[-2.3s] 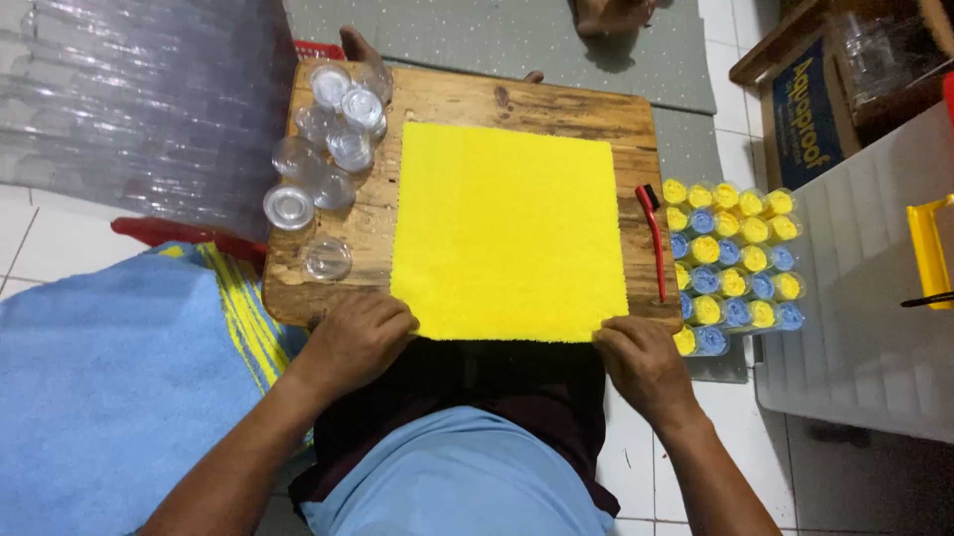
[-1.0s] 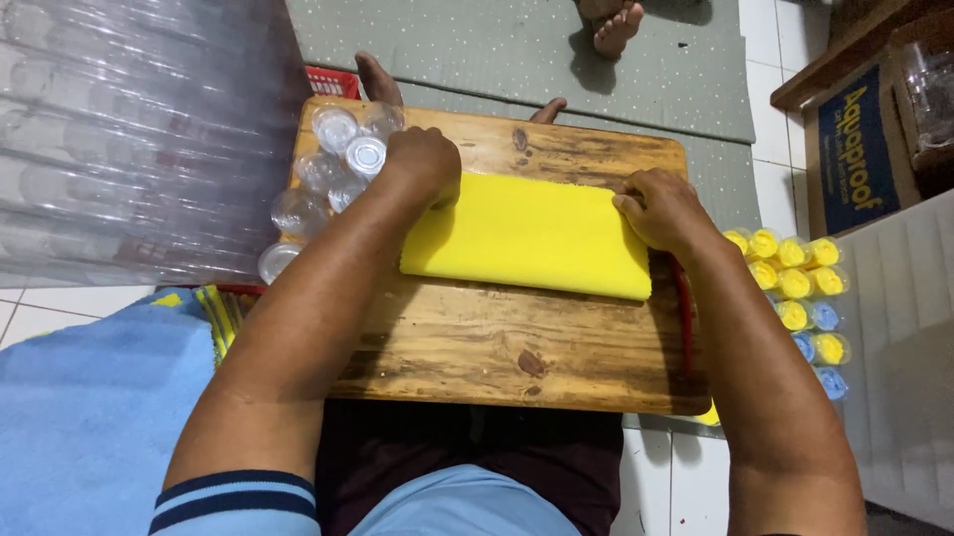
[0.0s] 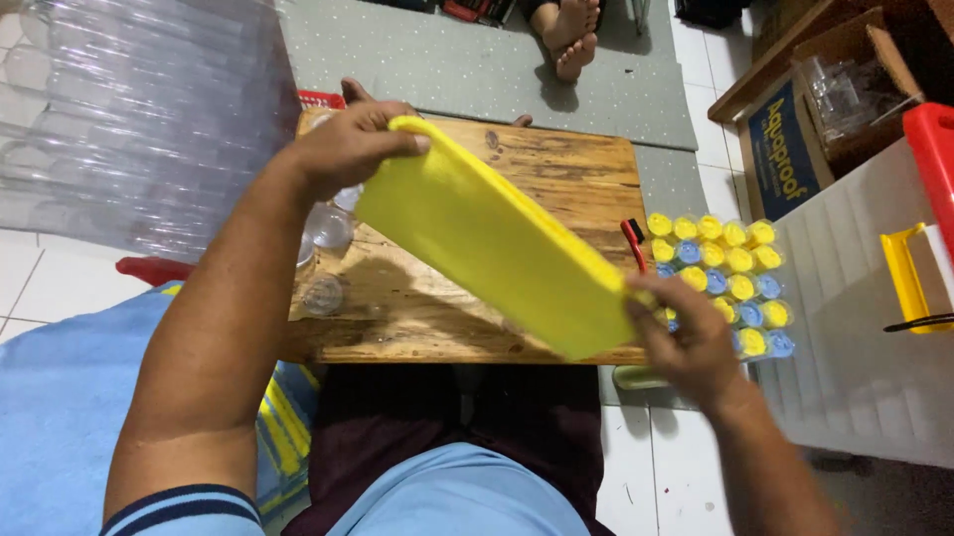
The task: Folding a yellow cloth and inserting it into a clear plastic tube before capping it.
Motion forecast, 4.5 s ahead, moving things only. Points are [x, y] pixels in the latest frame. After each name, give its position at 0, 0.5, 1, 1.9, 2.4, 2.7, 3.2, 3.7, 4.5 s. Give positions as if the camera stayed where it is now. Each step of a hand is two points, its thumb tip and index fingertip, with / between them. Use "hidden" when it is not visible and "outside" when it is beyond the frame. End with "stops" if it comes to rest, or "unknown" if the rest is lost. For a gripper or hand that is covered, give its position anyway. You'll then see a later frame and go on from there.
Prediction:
yellow cloth: [499, 246] [499, 251] [512, 246] [514, 248] [517, 246] [516, 248] [515, 235] [510, 240] [508, 244]
left hand: [427, 143]/[419, 154] [527, 159]/[531, 116] [558, 152]/[547, 141] [555, 174]/[553, 147] [549, 146]/[546, 150] [551, 155]/[545, 157] [522, 262]/[520, 246] [498, 295]/[500, 267] [453, 334]/[468, 314]
right hand: [633, 313]/[628, 283] [543, 320]/[537, 306] [547, 332]/[544, 314] [552, 344]/[549, 329] [568, 330]/[560, 321] [554, 335]/[556, 324] [536, 303]/[526, 283] [517, 298]/[511, 272] [527, 356]/[522, 341]

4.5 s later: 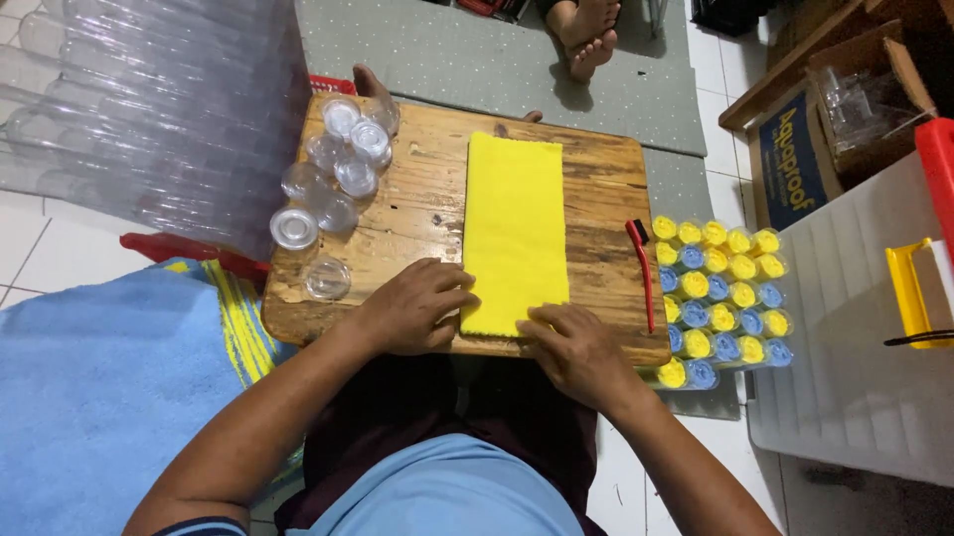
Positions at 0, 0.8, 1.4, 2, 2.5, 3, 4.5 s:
yellow cloth: [514, 235] [509, 242] [496, 263] [497, 260] [499, 257] [500, 244] [499, 219]
left hand: [454, 323]/[470, 304] [466, 329]/[473, 313] [428, 373]/[477, 313] [454, 331]/[476, 307] [448, 328]/[475, 309] [457, 301]/[456, 301] [473, 269]/[470, 237]
right hand: [527, 348]/[523, 334] [507, 366]/[511, 333] [523, 364]/[518, 346] [531, 361]/[523, 332] [536, 346]/[525, 317] [556, 308]/[545, 287] [481, 287]/[488, 246]

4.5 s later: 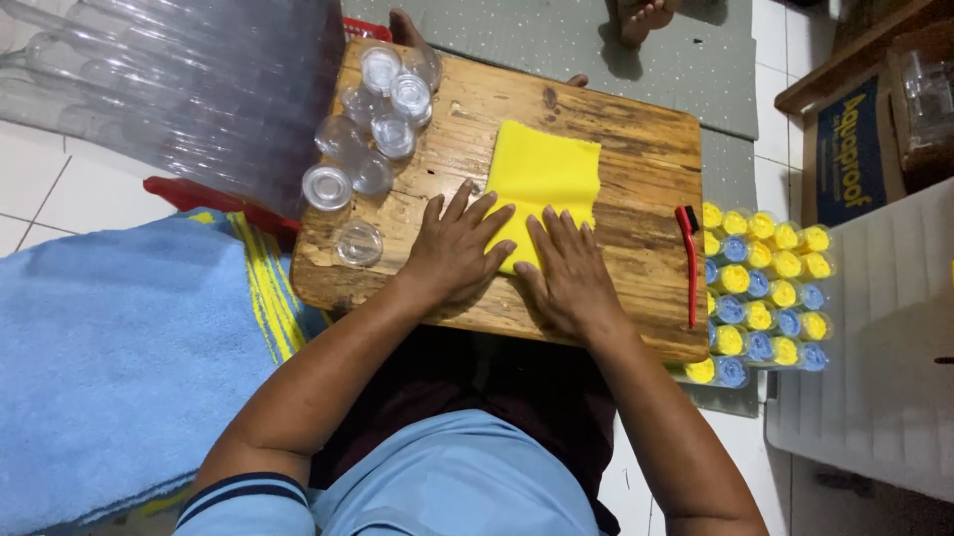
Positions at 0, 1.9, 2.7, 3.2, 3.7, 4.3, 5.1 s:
yellow cloth: [543, 194] [546, 194] [546, 194] [547, 201] [543, 215] [552, 203] [548, 197]
left hand: [514, 246]/[511, 211] outside [479, 189]/[472, 136] [526, 195]/[520, 182] [575, 166]/[573, 148] [551, 221]/[533, 205] [536, 239]/[531, 221]
right hand: [520, 266]/[530, 222] outside [454, 271]/[453, 260] [573, 235]/[579, 212] [577, 246]/[582, 232] [574, 236]/[579, 224] [576, 215]/[575, 207]

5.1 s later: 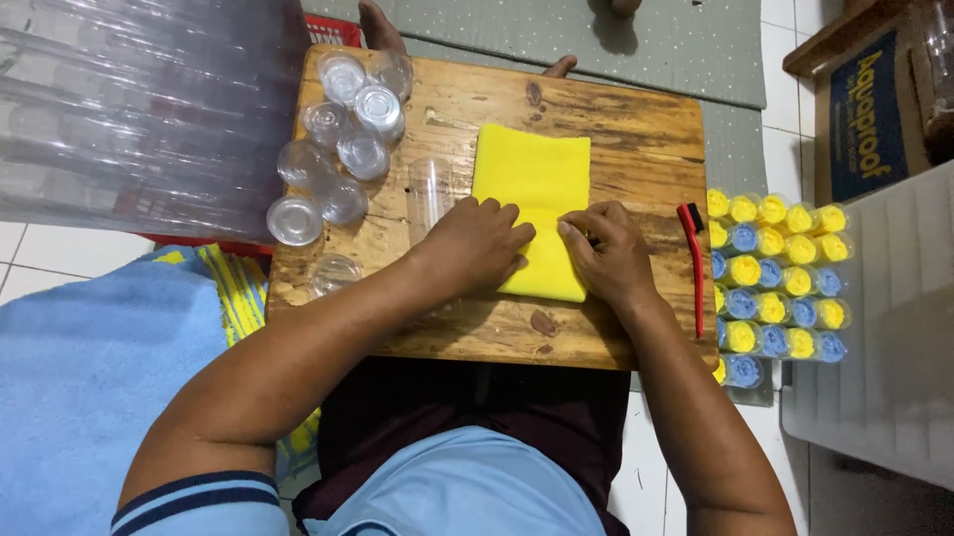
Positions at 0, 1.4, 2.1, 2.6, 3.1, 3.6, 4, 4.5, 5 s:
yellow cloth: [534, 208] [532, 254] [532, 249] [551, 267] [552, 271] [550, 265] [554, 260] stops
left hand: [522, 259]/[517, 237] [478, 247]/[481, 247] [492, 285]/[493, 260] [512, 305]/[513, 291] [508, 295]/[515, 286] [504, 279]/[510, 262] [522, 272]/[522, 270] [527, 272]/[523, 263] [525, 270]/[540, 239]
right hand: [565, 227]/[563, 217] [567, 289]/[550, 271] [537, 312]/[540, 281] [574, 318]/[569, 305] [575, 316]/[573, 297] [585, 276]/[578, 266] [581, 268]/[582, 258] [576, 280]/[576, 265] [554, 281]/[555, 256]

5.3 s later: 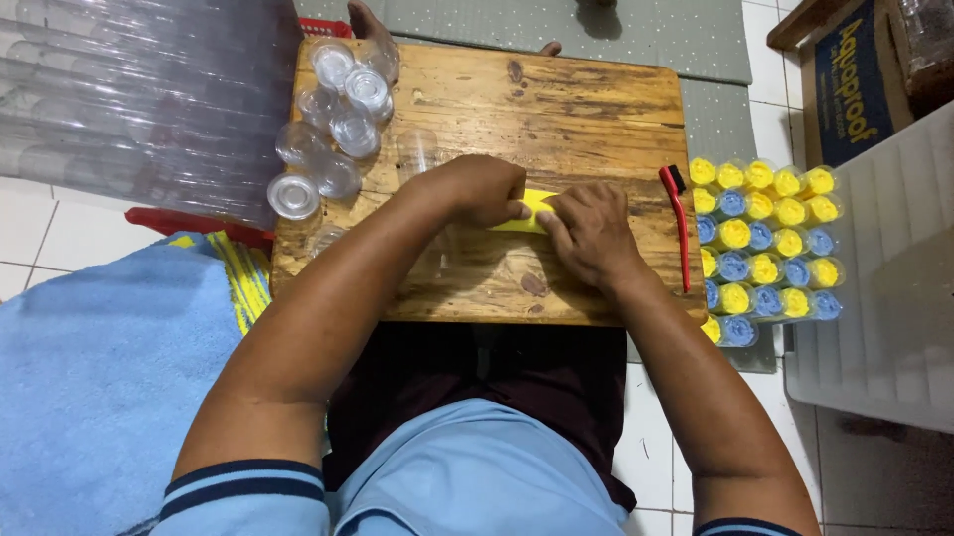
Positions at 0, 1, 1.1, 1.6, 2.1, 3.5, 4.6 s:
yellow cloth: [534, 211] [543, 254] [546, 258] [523, 308] [527, 287] [532, 204] [535, 204]
clear plastic tube: [423, 203] [423, 203] [423, 203] [423, 203] [423, 203] [462, 83] [487, 74]
left hand: [523, 218]/[511, 203] [540, 272]/[529, 227] [540, 266]/[535, 235] [543, 277]/[509, 276] [504, 228]/[479, 200] [487, 118]/[471, 99] [537, 187]/[460, 116]
right hand: [543, 218]/[547, 210] [557, 277]/[560, 249] [558, 282]/[567, 242] [500, 336]/[516, 269] [518, 281]/[519, 252] [526, 219]/[536, 191] [526, 221]/[548, 177]

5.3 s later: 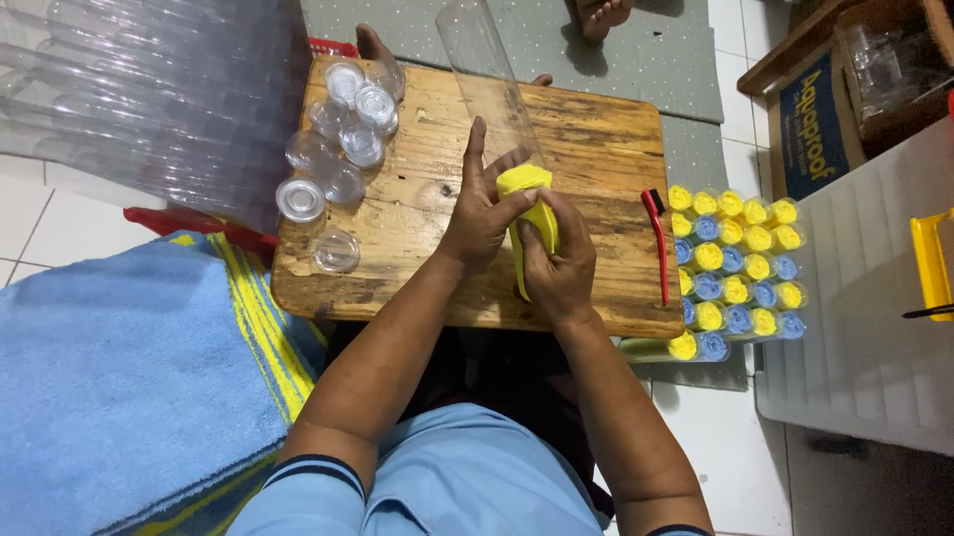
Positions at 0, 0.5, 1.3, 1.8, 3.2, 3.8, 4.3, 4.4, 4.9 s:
yellow cloth: [531, 216] [519, 220] [512, 213] [518, 219] [501, 204] [500, 201] [492, 190] [494, 186] [496, 197]
clear plastic tube: [489, 85] [468, 103] [460, 102] [484, 84] [467, 71] [465, 69] [449, 71] [449, 74] [472, 70]
left hand: [532, 199]/[473, 125] [499, 160]/[496, 135] [493, 171]/[489, 141] [505, 125]/[496, 124] [487, 116]/[482, 117] [489, 114]/[482, 113] [484, 112]/[466, 113] [483, 108]/[464, 113] [493, 115]/[485, 110]
right hand: [524, 222]/[548, 184] [518, 231]/[526, 197] [506, 233]/[523, 193] [510, 196]/[528, 179] [511, 176]/[502, 180] [511, 179]/[501, 185] [500, 187]/[523, 152] [484, 197]/[511, 149] [501, 179]/[486, 173]

